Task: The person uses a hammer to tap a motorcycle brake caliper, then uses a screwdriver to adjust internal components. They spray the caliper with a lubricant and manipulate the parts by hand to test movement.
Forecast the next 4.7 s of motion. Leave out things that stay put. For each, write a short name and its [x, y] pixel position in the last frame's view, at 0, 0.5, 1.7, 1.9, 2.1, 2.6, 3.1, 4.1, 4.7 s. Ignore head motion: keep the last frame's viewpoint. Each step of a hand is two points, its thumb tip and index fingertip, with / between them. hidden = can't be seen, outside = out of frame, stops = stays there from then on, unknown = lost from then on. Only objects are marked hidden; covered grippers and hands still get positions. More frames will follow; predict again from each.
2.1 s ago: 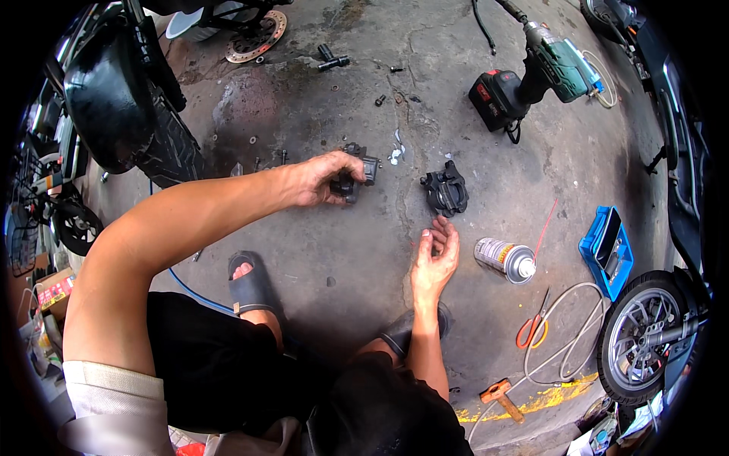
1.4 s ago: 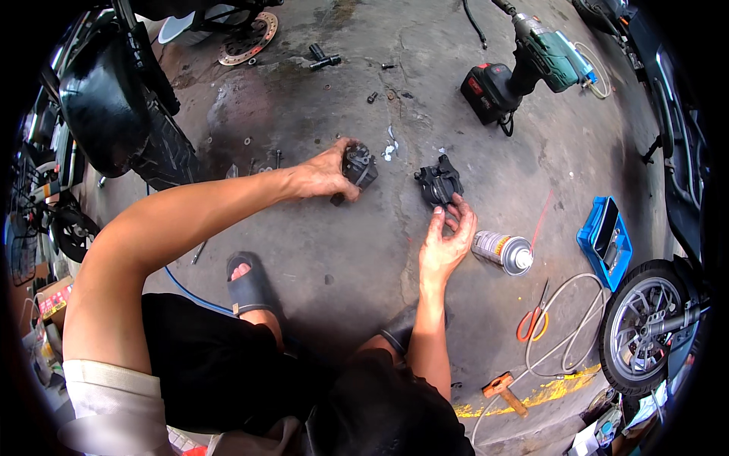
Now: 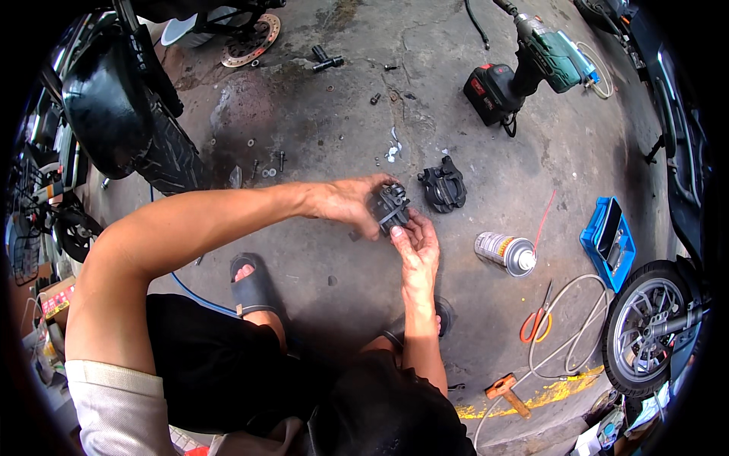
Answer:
dark brake caliper with gray bracket: [390, 206] [388, 210] [394, 229] [391, 229] [389, 231] [391, 235] [400, 235] [367, 197] [363, 193]
left hand: [372, 240]/[398, 191] [374, 244]/[389, 200] [369, 235]/[404, 203] [370, 231]/[405, 203] [369, 232]/[403, 206] [376, 241]/[404, 211] [382, 246]/[410, 214] [359, 204]/[378, 178] [351, 203]/[372, 176]
right hand: [393, 228]/[407, 209] [380, 233]/[406, 210] [399, 250]/[415, 219] [397, 252]/[414, 218] [394, 255]/[413, 220] [391, 255]/[412, 221] [399, 257]/[415, 222] [406, 242]/[420, 220] [406, 230]/[413, 216]

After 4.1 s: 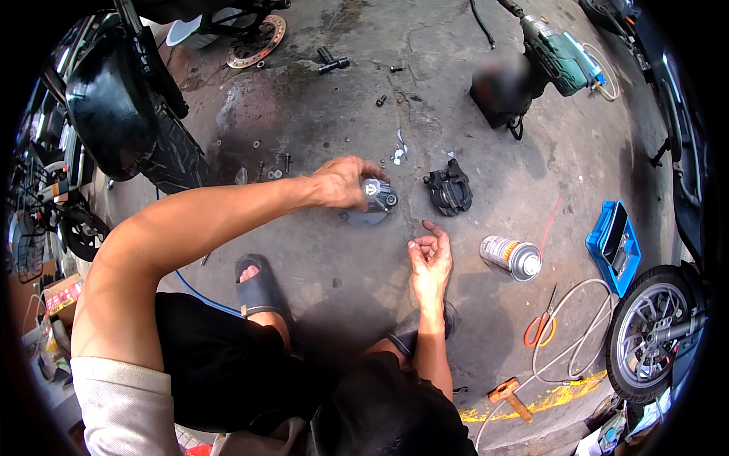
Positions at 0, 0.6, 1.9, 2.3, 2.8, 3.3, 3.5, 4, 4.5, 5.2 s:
dark brake caliper with gray bracket: [372, 199] [368, 195] [364, 186] [364, 186] [378, 173] [382, 170] [376, 171] [374, 157] [372, 144] [371, 144]
left hand: [364, 206]/[383, 181] [356, 205]/[377, 179] [363, 184]/[369, 166] [363, 183]/[368, 168] [382, 157]/[377, 169] [371, 174]/[370, 146] [361, 186]/[372, 154] [351, 160]/[364, 135] [351, 149]/[353, 127] [351, 149]/[352, 128]
right hand: [411, 245]/[425, 223] [411, 233]/[419, 219] [410, 227]/[414, 216] [410, 226]/[413, 214] [409, 226]/[412, 216] [415, 228]/[418, 218] [416, 228]/[418, 218] [407, 230]/[410, 219] [410, 231]/[413, 220] [414, 230]/[416, 220]

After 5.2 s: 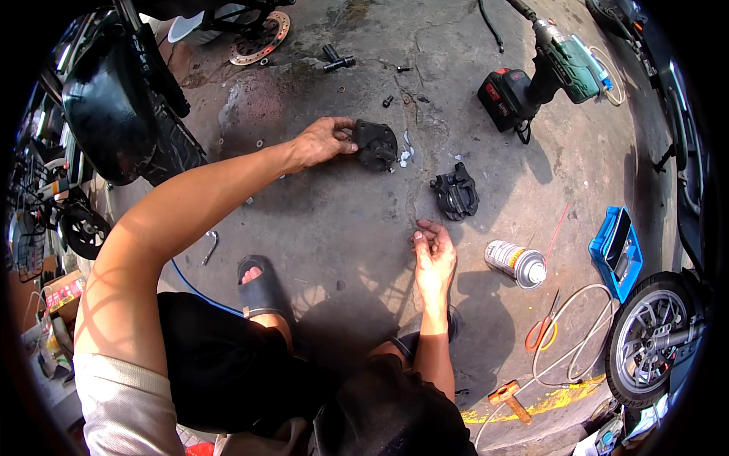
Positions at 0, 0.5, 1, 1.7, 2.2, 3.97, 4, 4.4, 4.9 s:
dark brake caliper with gray bracket: [376, 145] [374, 145] [375, 147] [374, 163] [384, 186] [367, 196] [364, 195] [375, 177] [375, 174]
lubricant spray can with red straw: [515, 262] [515, 262] [515, 262] [515, 262] [515, 262] [515, 262] [515, 262] [452, 265] [396, 270]
left hand: [356, 150]/[357, 129] [356, 149]/[359, 131] [353, 153]/[354, 130] [360, 173]/[379, 149] [361, 205]/[395, 161] [339, 212]/[376, 165] [340, 211]/[376, 166] [360, 206]/[369, 159] [362, 201]/[367, 152]
right hand: [418, 234]/[420, 223] [417, 234]/[419, 224] [418, 234]/[421, 223] [422, 239]/[424, 229] [428, 247]/[430, 237] [481, 272]/[528, 278] [487, 266]/[540, 272] [438, 265]/[503, 234] [379, 262]/[408, 224]

